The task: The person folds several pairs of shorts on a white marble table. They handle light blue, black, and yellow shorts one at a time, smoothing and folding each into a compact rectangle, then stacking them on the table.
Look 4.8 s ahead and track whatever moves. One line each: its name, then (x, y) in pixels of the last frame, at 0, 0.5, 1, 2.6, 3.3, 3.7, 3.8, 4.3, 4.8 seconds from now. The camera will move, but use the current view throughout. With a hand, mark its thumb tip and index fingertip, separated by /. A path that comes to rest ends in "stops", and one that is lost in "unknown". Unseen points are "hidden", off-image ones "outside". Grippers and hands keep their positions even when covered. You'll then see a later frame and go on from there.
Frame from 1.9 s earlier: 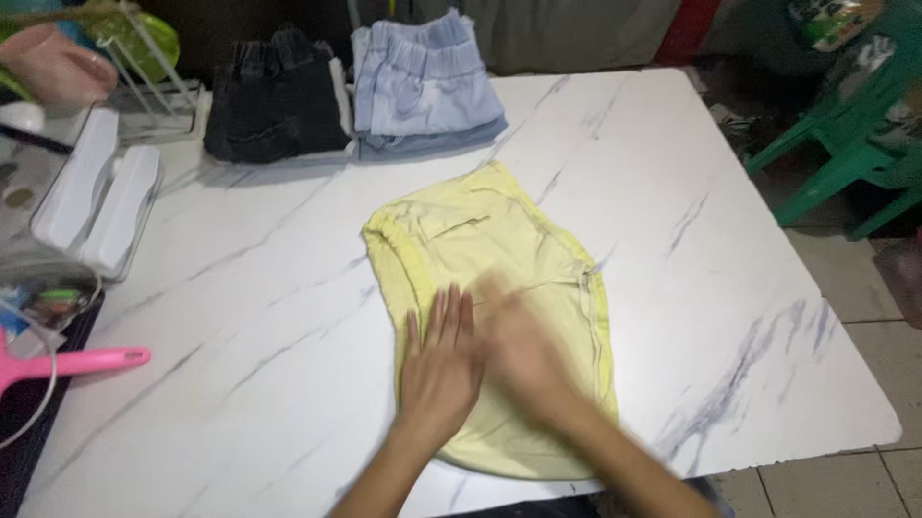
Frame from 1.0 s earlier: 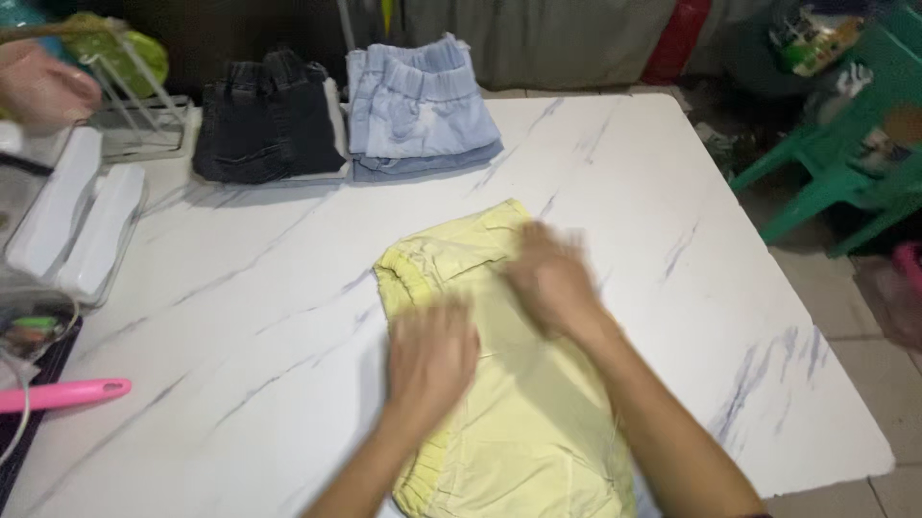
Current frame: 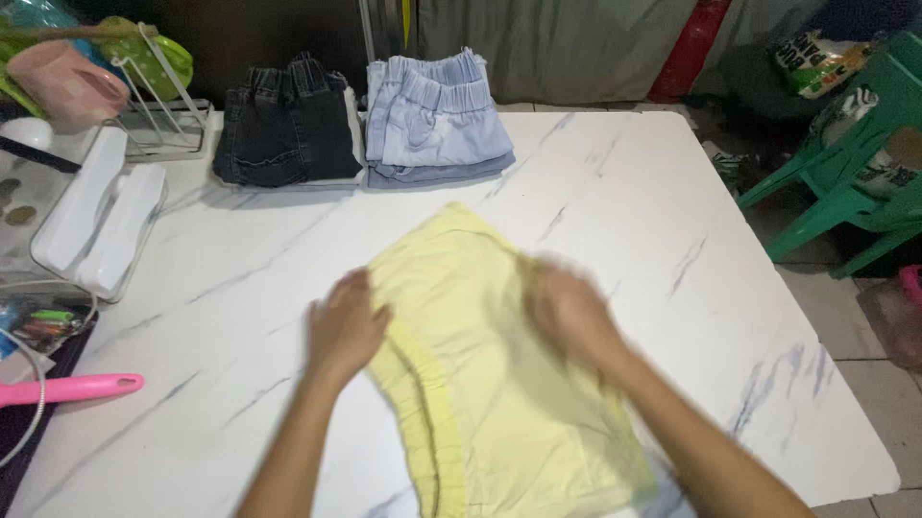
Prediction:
yellow shorts: (490, 367) (501, 345) (496, 343) (725, 167) (527, 318) (523, 300) (523, 305) (529, 344) (532, 361)
left hand: (394, 310)/(367, 273) (441, 357)/(435, 343) (401, 375)/(436, 361) (512, 237)/(478, 201) (500, 386)/(485, 359) (514, 365)/(479, 312) (513, 364)/(477, 312) (501, 401)/(479, 336) (455, 293)/(416, 256)
right hand: (536, 307)/(532, 280) (513, 388)/(503, 324) (586, 357)/(587, 294) (897, 49)/(894, 33) (438, 237)/(433, 189) (553, 328)/(562, 289) (605, 297)/(627, 266) (660, 317)/(684, 278) (480, 271)/(485, 233)

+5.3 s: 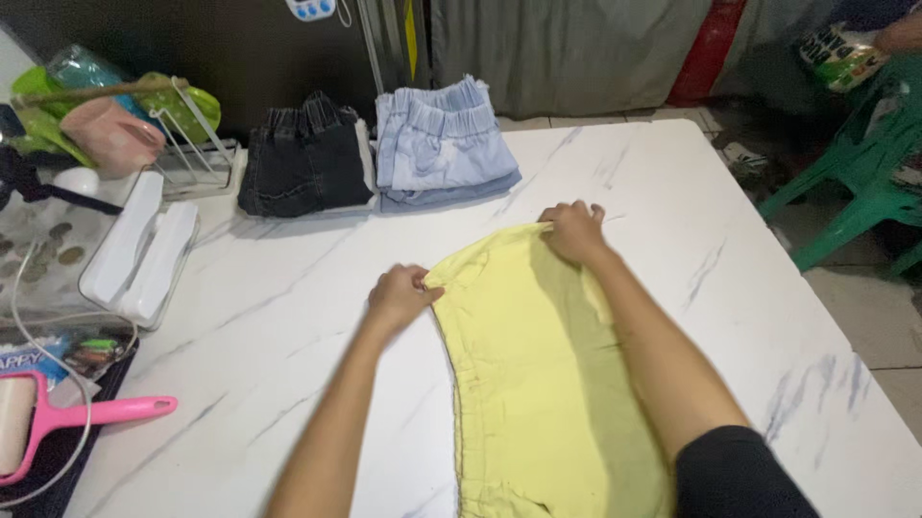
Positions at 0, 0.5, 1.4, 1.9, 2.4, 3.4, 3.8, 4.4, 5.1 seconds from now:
yellow shorts: (540, 374) (600, 202) (510, 351) (523, 387) (528, 391) (523, 388) (516, 334) (505, 333) (498, 332)
left hand: (440, 289)/(422, 270) (394, 280)/(397, 253) (482, 386)/(452, 341) (479, 357)/(454, 313) (459, 342)/(426, 304) outside/(452, 498) (403, 316)/(402, 313) (398, 300)/(400, 313) (462, 323)/(430, 286)
right hand: (541, 238)/(538, 218) (782, 229)/(799, 198) (577, 314)/(604, 273) (509, 344)/(519, 326) (504, 295)/(508, 277) outside (549, 244)/(545, 240) (513, 237)/(514, 247) (495, 298)/(497, 264)

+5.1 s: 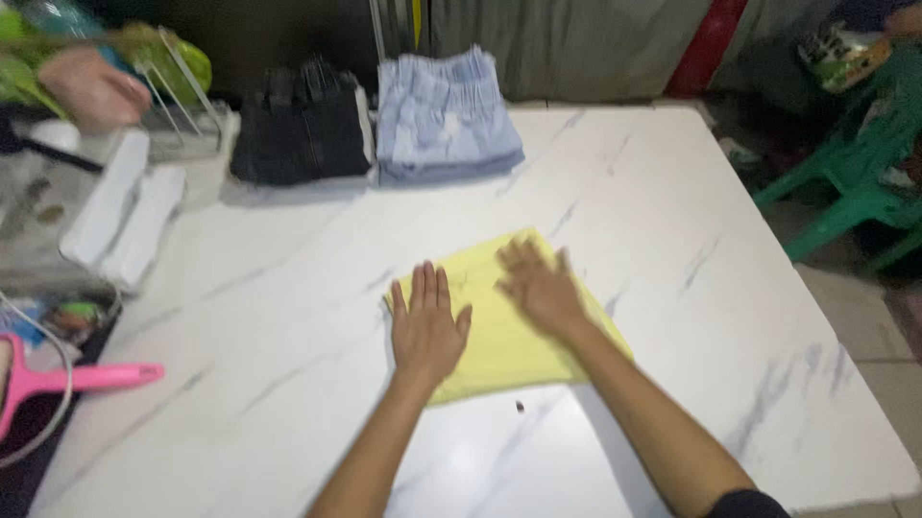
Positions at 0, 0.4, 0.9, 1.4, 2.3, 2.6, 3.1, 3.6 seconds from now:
yellow shorts: (501, 319) (487, 333) (480, 339) (481, 351) (453, 365) (441, 374) (452, 377) (434, 384)
left hand: (466, 310)/(435, 272) (451, 312)/(437, 272) (542, 451)/(546, 405) (523, 414)/(513, 390) (386, 400)/(402, 381) (372, 370)/(391, 361) (380, 373)/(393, 368) (471, 374)/(391, 328)
right hand: (500, 286)/(502, 252) (567, 421)/(554, 370) (562, 447)/(550, 413) (552, 410)/(557, 367) (540, 359)/(527, 322) (499, 338)/(503, 339) (399, 380)/(387, 335) (420, 338)/(399, 316)

